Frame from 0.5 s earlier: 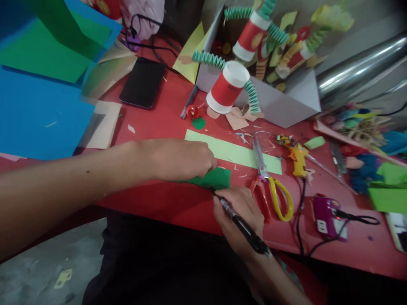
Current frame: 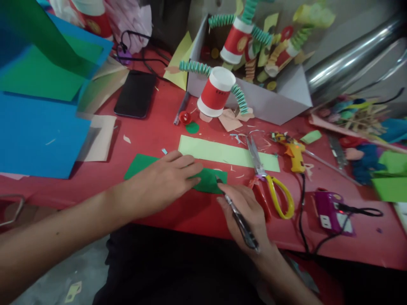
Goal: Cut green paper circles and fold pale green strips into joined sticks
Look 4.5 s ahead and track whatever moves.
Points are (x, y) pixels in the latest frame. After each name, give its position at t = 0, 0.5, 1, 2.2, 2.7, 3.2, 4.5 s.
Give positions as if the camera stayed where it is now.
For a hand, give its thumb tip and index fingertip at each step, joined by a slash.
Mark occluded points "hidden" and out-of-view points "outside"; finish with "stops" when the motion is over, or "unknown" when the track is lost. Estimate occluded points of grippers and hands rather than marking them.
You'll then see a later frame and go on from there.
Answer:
black marker pen: (239, 217) (231, 223) (256, 210) (213, 157) (223, 182) (207, 213) (205, 159)
left hand: (188, 179)/(197, 183) (172, 190)/(183, 177) (181, 198)/(183, 177) (181, 199)/(182, 179) (179, 197)/(181, 180) (178, 195)/(184, 183) (162, 193)/(175, 183)
right hand: (223, 198)/(219, 186) (219, 203)/(215, 190) (227, 193)/(223, 182) (190, 159)/(191, 164) (198, 174)/(199, 179) (191, 190)/(189, 198) (182, 163)/(184, 169)

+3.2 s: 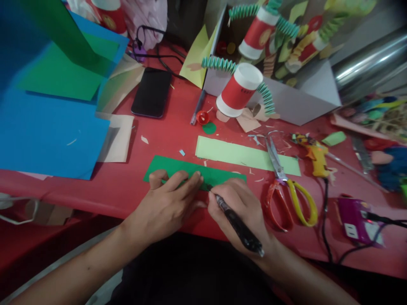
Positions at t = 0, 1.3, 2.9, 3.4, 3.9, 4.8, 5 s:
black marker pen: (234, 219) (230, 162) (228, 216) (228, 216) (271, 204) (249, 216) (252, 218)
dark green paper strip: (196, 174) (195, 176) (198, 179) (201, 179) (203, 179) (199, 179) (199, 179)
left hand: (199, 198)/(202, 185) (182, 195)/(193, 184) (177, 164)/(189, 170) unknown
right hand: (214, 194)/(213, 203) (204, 166)/(206, 171) (206, 198)/(203, 198) (208, 200)/(202, 199) (234, 191)/(231, 186) (233, 200)/(228, 185) (235, 199)/(231, 186)

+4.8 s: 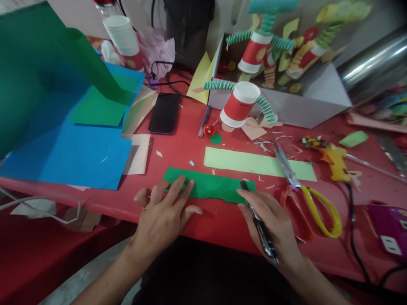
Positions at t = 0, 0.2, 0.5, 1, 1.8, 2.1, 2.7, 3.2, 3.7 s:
black marker pen: (259, 223) (262, 224) (272, 191) (214, 162) (212, 160) (219, 159) (230, 184) (218, 213) (223, 171)
left hand: (196, 207)/(193, 184) (196, 206)/(191, 183) (195, 202)/(192, 183) (196, 203)/(191, 183) (197, 204)/(191, 183) (197, 203)/(192, 183) (195, 202)/(192, 182) (195, 203)/(193, 184) (186, 202)/(189, 187)
right hand: (243, 207)/(237, 192) (245, 206)/(239, 193) (240, 183)/(236, 179) (193, 167)/(195, 169) (192, 167)/(194, 170) (200, 164)/(202, 168) (208, 179)/(209, 183) (199, 198)/(198, 204) (201, 173)/(203, 176)

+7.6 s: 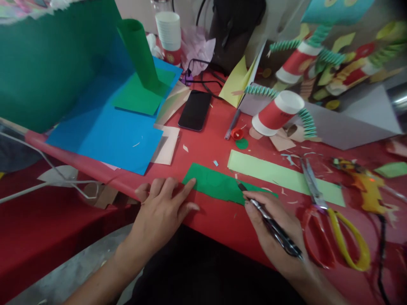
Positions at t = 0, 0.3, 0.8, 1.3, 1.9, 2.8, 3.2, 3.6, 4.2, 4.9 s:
black marker pen: (270, 222) (264, 206) (220, 167) (230, 167) (226, 215) (196, 160) (197, 157) (209, 145) (221, 166) (214, 176)
dark green paper strip: (226, 188) (221, 187) (214, 189) (218, 189) (223, 181) (223, 197) (222, 196) (225, 190) (216, 191) (215, 182)
left hand: (194, 203)/(194, 180) (195, 203)/(194, 180) (195, 203)/(193, 181) (195, 202)/(194, 182) (194, 199)/(195, 182) (188, 200)/(194, 198) (186, 199)/(197, 197) (189, 194)/(194, 196) (190, 185)/(187, 194) (176, 196)/(184, 203)
right hand: (249, 207)/(244, 196) (237, 192)/(233, 186) (200, 168)/(202, 170) (210, 167)/(213, 172) (206, 198)/(205, 205) (190, 176)/(185, 179) (190, 174)/(186, 176) (197, 160)/(197, 163) (203, 170)/(201, 170) (193, 180)/(192, 183)

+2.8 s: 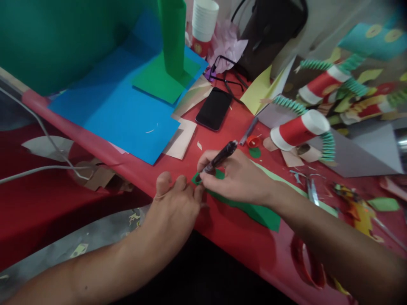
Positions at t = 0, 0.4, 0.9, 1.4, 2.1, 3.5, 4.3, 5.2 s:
black marker pen: (218, 160) (217, 157) (232, 147) (242, 171) (232, 180) (231, 209) (344, 254) (276, 258)
dark green paper strip: (233, 202) (233, 200) (235, 195) (227, 195) (227, 186) (223, 178) (236, 191) (237, 192)
left hand: (197, 198)/(201, 197) (196, 198)/(204, 197) (198, 192)/(200, 195) (203, 184)/(195, 192) (184, 192)/(191, 201) (182, 166)/(191, 175) (205, 176)/(205, 170) (201, 173)/(199, 172)
right hand: (207, 174)/(202, 177) (207, 172)/(204, 175) (215, 160)/(215, 162) (221, 171)/(218, 171) (209, 180)/(208, 182) (214, 200)/(210, 199) (301, 223)/(298, 209) (266, 242)/(262, 218)

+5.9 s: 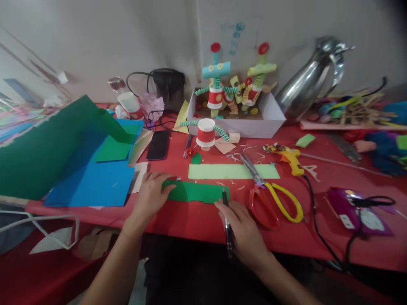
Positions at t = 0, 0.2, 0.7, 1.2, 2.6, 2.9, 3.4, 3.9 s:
black marker pen: (227, 225) (225, 224) (228, 227) (225, 223) (227, 201) stops
dark green paper strip: (195, 192) (195, 197) (194, 202) (191, 197) (231, 184) (244, 164) (263, 148) (251, 148)
yellow hot glue gun: (291, 158) (291, 158) (291, 158) (291, 158) (289, 153) (288, 152) (311, 140) (296, 155)
left hand: (173, 184)/(174, 178) (174, 195)/(171, 188) (168, 209)/(171, 203) (172, 208)/(171, 197) (217, 181)/(217, 174) (236, 180)/(230, 159) (253, 155)/(253, 144) (226, 200)/(228, 190)
right hand: (226, 220)/(215, 205) (226, 220)/(215, 205) (223, 219)/(215, 206) (222, 214)/(214, 202) (293, 169)/(297, 163) (294, 160)/(294, 159) (316, 151)/(310, 151) (301, 164)/(302, 164)

